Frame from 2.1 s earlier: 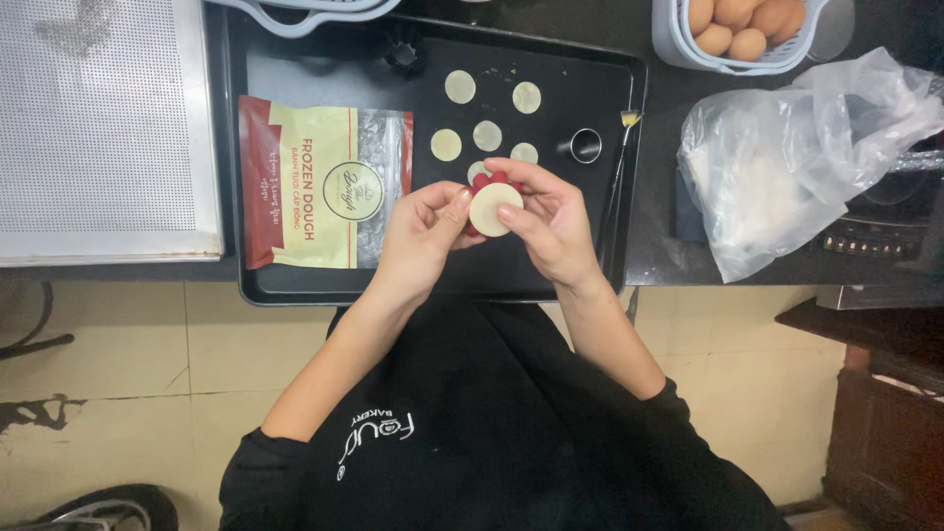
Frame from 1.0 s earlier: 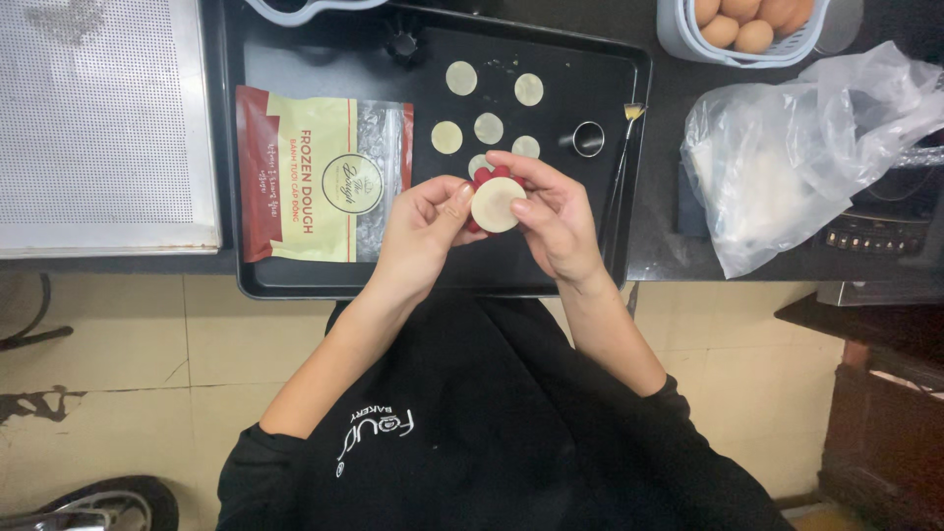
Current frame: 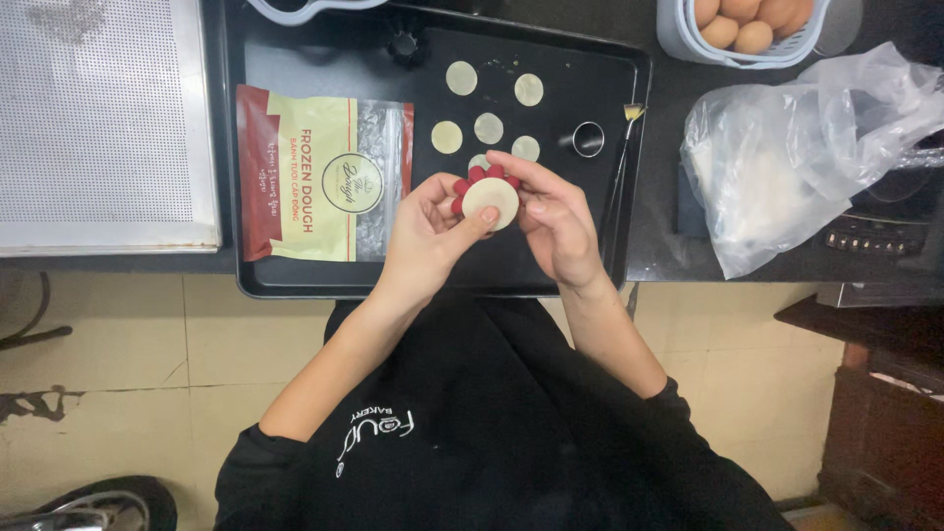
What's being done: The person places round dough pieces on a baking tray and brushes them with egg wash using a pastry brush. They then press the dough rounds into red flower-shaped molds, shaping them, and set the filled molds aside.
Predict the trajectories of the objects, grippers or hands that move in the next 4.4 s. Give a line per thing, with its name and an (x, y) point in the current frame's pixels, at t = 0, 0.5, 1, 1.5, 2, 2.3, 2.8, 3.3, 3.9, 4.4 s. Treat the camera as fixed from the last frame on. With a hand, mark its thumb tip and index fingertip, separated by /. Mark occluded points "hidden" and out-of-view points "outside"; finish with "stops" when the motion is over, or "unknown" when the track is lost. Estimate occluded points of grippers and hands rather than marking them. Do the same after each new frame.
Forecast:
red fluted mold: (476, 183) (476, 184) (476, 184) (476, 184) (476, 184) (472, 191) (470, 191) (467, 186) (361, 212) (334, 178)
round dough piece: (491, 204) (490, 206) (489, 206) (489, 207) (489, 208) (491, 207) (491, 206) (480, 207) (375, 222) (351, 170)
red fluted mold with black interior: (403, 43) (403, 43) (403, 43) (403, 43) (403, 43) (403, 43) (403, 43) (403, 43) (416, 48) (415, 186)
left hand: (493, 212)/(480, 195) (487, 205)/(480, 197) (488, 210)/(478, 195) (487, 211)/(479, 196) (461, 199)/(472, 197) (431, 187)/(470, 196) (440, 194)/(468, 198) (483, 210)/(472, 195) (331, 219)/(355, 217) (312, 194)/(332, 182)
right hand: (534, 204)/(494, 157) (500, 210)/(489, 157) (506, 210)/(491, 156) (508, 208)/(492, 158) (529, 200)/(491, 159) (499, 212)/(486, 157) (484, 209)/(480, 161) (532, 186)/(482, 160) (401, 67)/(435, 10) (410, 217)/(400, 164)

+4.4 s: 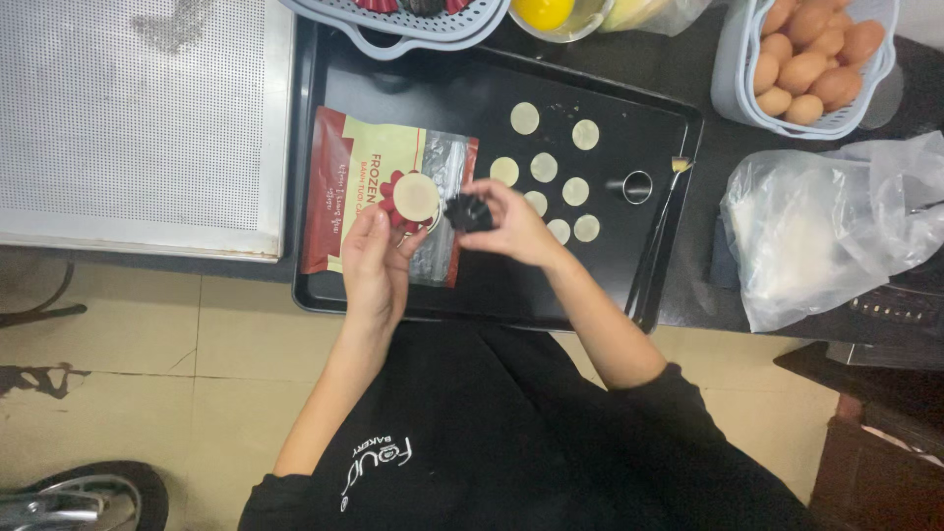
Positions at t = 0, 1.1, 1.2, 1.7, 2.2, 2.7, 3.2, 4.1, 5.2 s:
red fluted mold: (398, 202) (489, 205) (496, 206) (496, 230) hidden hidden hidden hidden hidden
round dough piece: (416, 196) (512, 216) (518, 219) hidden hidden hidden hidden hidden hidden
red fluted mold with black interior: (469, 214) (566, 238) (556, 236) (531, 231) (544, 277) (559, 310) (569, 306) (482, 241) (494, 193)
yellowish round dough piece: (504, 171) (504, 171) (504, 171) (504, 171) (504, 171) (504, 171) (504, 171) (504, 171) (498, 214)
left hand: (377, 215)/(395, 205) (467, 227)/(488, 218) (474, 231)/(493, 221) (489, 241)/(504, 235) (525, 306)/(520, 276) (541, 340)/(540, 297) (550, 334)/(544, 301) (485, 252)/(481, 235) (473, 204)/(489, 183)
right hand: (461, 244)/(457, 191) (524, 272)/(570, 203) (520, 267)/(565, 204) (511, 262)/(546, 200) (528, 311)/(548, 274) (551, 335)/(566, 310) (548, 329)/(568, 299) (528, 190)/(530, 180) (509, 213)/(515, 210)

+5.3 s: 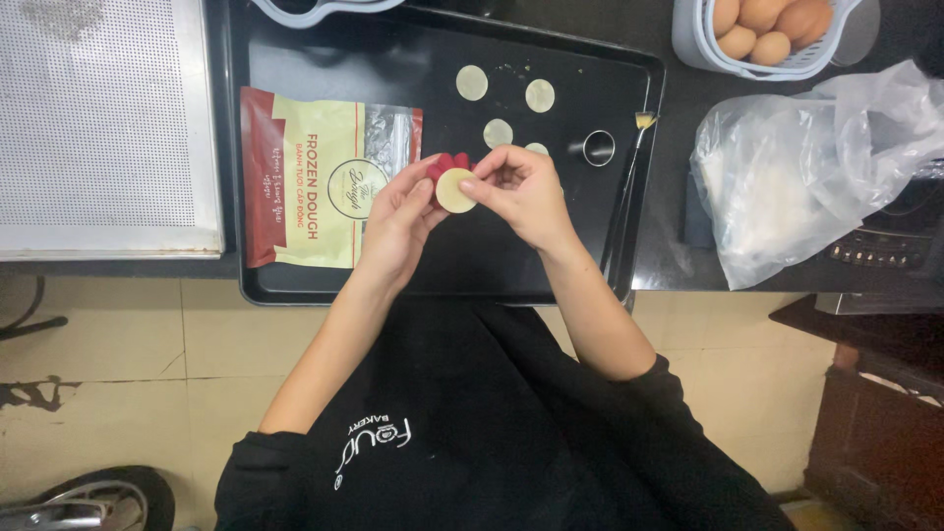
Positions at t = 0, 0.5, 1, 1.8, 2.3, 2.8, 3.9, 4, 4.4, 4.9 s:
red fluted mold with black interior: (445, 168) (450, 170) (451, 171) (450, 177) (452, 174) stops
yellowish round dough piece: (457, 190) (462, 193) (464, 193) (468, 192) (465, 195) (471, 197) stops
left hand: (426, 181)/(443, 158) (429, 182)/(450, 159) (427, 185)/(449, 161) (428, 180)/(449, 160) (453, 199)/(454, 157) (441, 189)/(454, 158) stops
right hand: (464, 183)/(473, 179) (475, 181)/(478, 175) (464, 208)/(480, 178) (469, 195)/(468, 161) (470, 205)/(468, 164) (479, 197)/(469, 162) (479, 199)/(476, 160) (478, 200)/(476, 161) (478, 202)/(476, 161) (455, 234)/(469, 171)

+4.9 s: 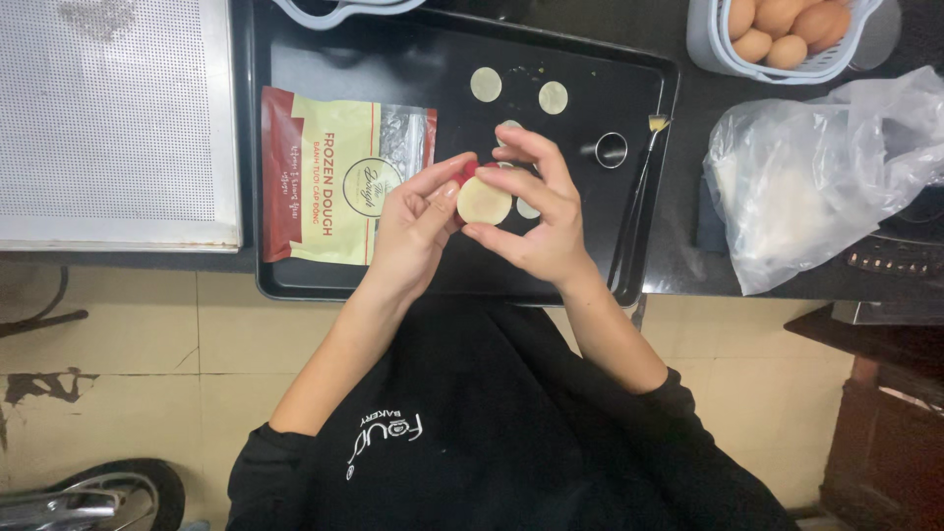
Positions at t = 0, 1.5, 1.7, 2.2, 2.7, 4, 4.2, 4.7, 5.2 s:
red fluted mold with black interior: (470, 176) (480, 161) (479, 159) (478, 183) (474, 183) (477, 181) (477, 160) (454, 165) (437, 162)
yellowish round dough piece: (484, 201) (496, 189) (497, 185) (504, 202) (492, 206) (495, 204) (484, 189) (466, 189) (448, 188)
left hand: (453, 185)/(471, 158) (473, 212)/(461, 146) (473, 214)/(463, 148) (470, 214)/(474, 150) (453, 211)/(469, 149) (456, 207)/(468, 148) (451, 190)/(462, 148) (432, 186)/(444, 156) (414, 184)/(430, 152)
right hand: (467, 233)/(482, 171) (469, 205)/(517, 150) (469, 199)/(509, 145) (486, 239)/(493, 167) (486, 259)/(497, 159) (500, 202)/(499, 154) (522, 185)/(500, 146) (469, 191)/(469, 146) (472, 177)/(458, 144)

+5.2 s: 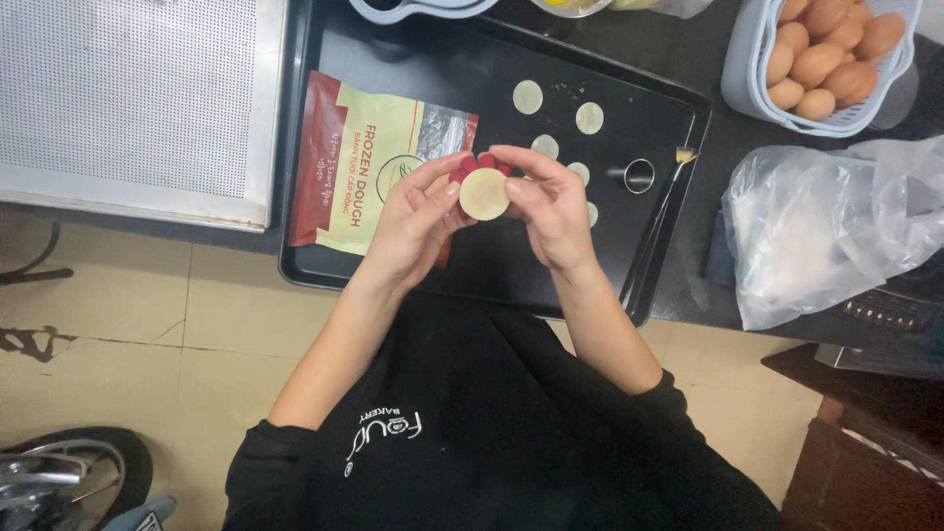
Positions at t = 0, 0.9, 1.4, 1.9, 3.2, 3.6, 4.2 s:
red fluted mold with black interior: (476, 167) (389, 189) (353, 214) (355, 192) hidden hidden hidden
yellowish round dough piece: (484, 193) (396, 206) (366, 211) (370, 181) hidden hidden hidden
red fluted mold: hidden outside outside outside (488, 202) (483, 189) (527, 259)
left hand: (453, 186)/(470, 155) (355, 196)/(384, 175) (323, 211)/(356, 192) (323, 187)/(360, 161) (473, 242)/(480, 150) (500, 224)/(488, 178) (515, 298)/(503, 258)
right hand: (510, 185)/(498, 151) (423, 62)/(417, 46) outside outside (481, 245)/(491, 169) (485, 224)/(498, 160) (518, 288)/(538, 267)

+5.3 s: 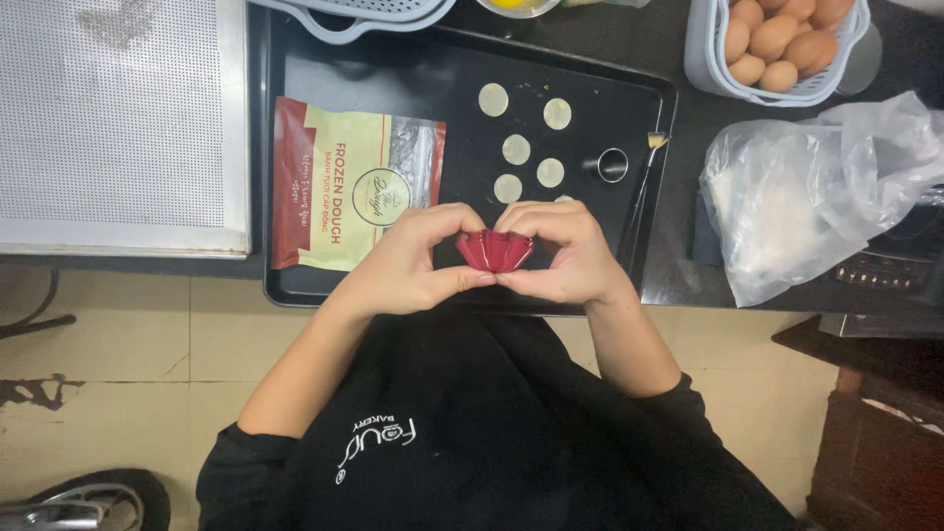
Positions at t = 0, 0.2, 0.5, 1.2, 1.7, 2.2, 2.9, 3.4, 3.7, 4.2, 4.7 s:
red fluted mold: (494, 251) (486, 255) (428, 213) (409, 198) (451, 177) stops
round dough piece: (493, 99) (493, 99) (493, 99) (490, 111) (460, 197) (470, 193) (476, 202) stops
left hand: (492, 284)/(483, 250) (483, 286)/(473, 260) (426, 222)/(425, 209) (404, 211)/(402, 197) (429, 188)/(450, 186) (433, 184)/(455, 182) (441, 191)/(459, 190) (466, 202)/(456, 192) (464, 203)/(457, 191) (460, 200)/(456, 192) (465, 209)/(458, 190)
right hand: (502, 280)/(508, 258) (490, 282)/(489, 254) (508, 141)/(510, 123) (489, 104)/(496, 100) (467, 198)/(473, 190) (483, 192)/(487, 164) (489, 192)/(491, 167) (485, 202)/(484, 169) (486, 202)/(484, 171) (495, 198)/(486, 171) (488, 204)/(484, 173)

